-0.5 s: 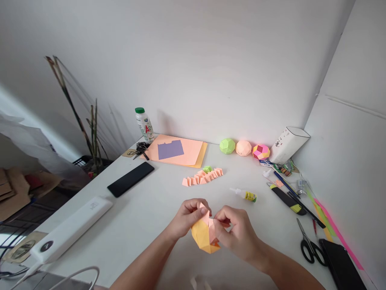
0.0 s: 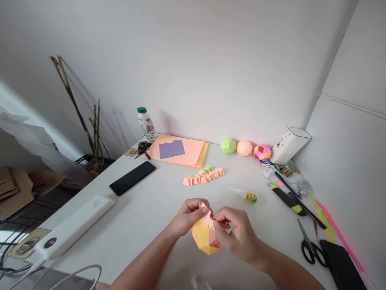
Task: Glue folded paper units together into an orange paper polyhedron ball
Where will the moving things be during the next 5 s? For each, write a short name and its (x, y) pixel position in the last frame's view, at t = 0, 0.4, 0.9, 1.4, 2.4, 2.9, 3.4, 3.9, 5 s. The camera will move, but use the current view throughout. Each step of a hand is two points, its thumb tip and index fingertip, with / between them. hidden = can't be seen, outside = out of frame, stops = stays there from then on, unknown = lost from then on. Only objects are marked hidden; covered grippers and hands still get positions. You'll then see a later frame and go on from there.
orange and peach paper polyhedron ball: (205, 233) (204, 235) (204, 236) (204, 235) (206, 236) (208, 227) (208, 228) (208, 228) (210, 210)
left hand: (207, 208)/(206, 219) (205, 208)/(202, 221) (205, 208)/(201, 222) (207, 210)/(205, 222) (208, 217)/(206, 224) (207, 210)/(206, 217) (209, 211)/(208, 219) (210, 211)/(207, 220) (207, 200)/(212, 202)
right hand: (218, 225)/(225, 232) (216, 223)/(224, 229) (216, 223)/(224, 229) (216, 225)/(225, 230) (211, 216)/(217, 222) (213, 215)/(217, 217) (213, 217)/(219, 219) (212, 217)/(219, 219) (217, 193)/(214, 192)

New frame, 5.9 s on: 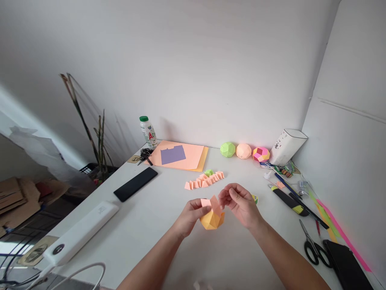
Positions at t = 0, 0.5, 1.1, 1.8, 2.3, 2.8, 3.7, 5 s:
left hand: (211, 206)/(213, 211) (212, 209)/(215, 213) (207, 201)/(210, 207) (206, 198)/(212, 204) (203, 200)/(202, 206) (214, 210)/(211, 213) (213, 211)/(212, 216) (214, 210)/(208, 217)
right hand: (231, 189)/(227, 191) (215, 206)/(211, 202) (212, 205)/(219, 213) (214, 207)/(220, 212) (219, 200)/(215, 196) (216, 212)/(212, 205) (215, 206)/(212, 206) (216, 208)/(211, 211)

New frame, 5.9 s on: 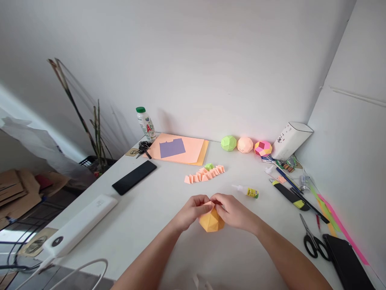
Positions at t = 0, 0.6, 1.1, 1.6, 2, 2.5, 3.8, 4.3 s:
orange and peach paper polyhedron ball: (212, 218) (212, 221) (215, 214) (215, 215) (215, 216) (216, 216) (220, 223) (219, 225)
small glue bottle with yellow label: (248, 192) (248, 192) (248, 192) (245, 190) (237, 189) (228, 194) (233, 190) (229, 193)
left hand: (212, 206)/(205, 211) (213, 207)/(206, 213) (211, 201)/(206, 209) (213, 202)/(209, 209) (213, 201)/(210, 211) (212, 201)/(210, 211) (215, 207)/(211, 216) (217, 210)/(215, 219)
right hand: (218, 204)/(211, 208) (219, 206)/(213, 209) (216, 197)/(212, 202) (246, 196)/(241, 189) (240, 190)/(231, 188) (239, 192)/(223, 195) (232, 186)/(232, 180) (228, 180)/(233, 187)

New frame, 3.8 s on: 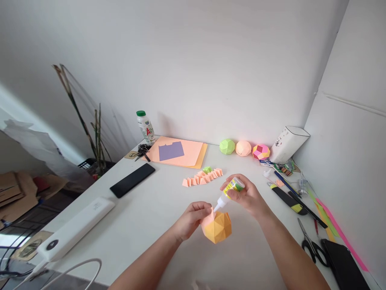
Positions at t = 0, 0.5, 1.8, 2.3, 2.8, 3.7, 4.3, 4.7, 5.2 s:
orange and peach paper polyhedron ball: (217, 226) (215, 228) (216, 228) (216, 231) (216, 232) (215, 228) (212, 225) (208, 222) (207, 222)
small glue bottle with yellow label: (229, 193) (225, 196) (225, 199) (222, 199) (222, 199) (224, 192) (225, 190) (228, 196) (227, 203)
left hand: (212, 210)/(208, 219) (213, 213)/(211, 222) (216, 217)/(217, 224) (218, 219)/(217, 228) (218, 219)/(217, 228) (211, 212)/(213, 216) (207, 207)/(208, 211) (204, 204)/(205, 210) (203, 203)/(202, 208)
right hand: (228, 189)/(228, 183) (224, 183)/(229, 190) (224, 188)/(222, 185) (218, 191)/(221, 187) (218, 190)/(224, 189) (226, 181)/(226, 186) (230, 189)/(229, 181) (234, 204)/(235, 191) (233, 210)/(235, 207)

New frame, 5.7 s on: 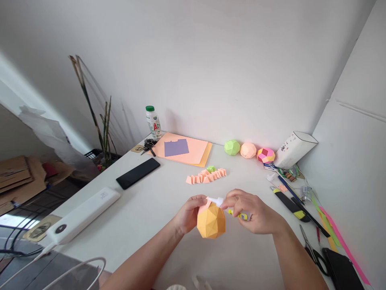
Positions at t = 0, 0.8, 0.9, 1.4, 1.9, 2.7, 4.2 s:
orange and peach paper polyhedron ball: (211, 220) (212, 219) (213, 219) (213, 217) (211, 216) (214, 231) (219, 228)
small glue bottle with yellow label: (230, 209) (237, 202) (237, 205) (230, 211) (229, 210) (239, 197) (246, 196)
left hand: (208, 201)/(205, 206) (208, 203)/(206, 210) (208, 203)/(208, 209) (207, 199)/(207, 206) (205, 195)/(200, 205) (212, 216)/(209, 222) (215, 216)/(216, 222)
right hand: (241, 215)/(236, 220) (242, 210)/(246, 210) (242, 214)/(244, 214) (241, 215)/(233, 223) (238, 216)/(235, 231) (232, 201)/(233, 204) (225, 217)/(227, 220)

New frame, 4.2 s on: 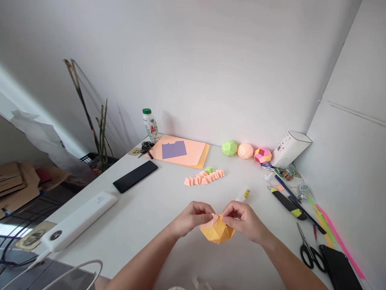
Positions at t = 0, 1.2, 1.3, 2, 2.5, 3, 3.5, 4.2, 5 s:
left hand: (213, 217)/(214, 223) (215, 217)/(215, 222) (214, 216)/(215, 222) (216, 218)/(211, 225) (217, 218)/(212, 225) (218, 221)/(213, 228) (217, 222)/(213, 227) (217, 221)/(213, 229) (218, 233)/(210, 231)
right hand: (222, 218)/(225, 220) (224, 216)/(223, 220) (224, 216)/(224, 220) (225, 219)/(226, 224) (226, 219)/(227, 224) (221, 218)/(222, 219) (220, 217)/(222, 219) (219, 218)/(221, 218) (218, 222)/(217, 221)

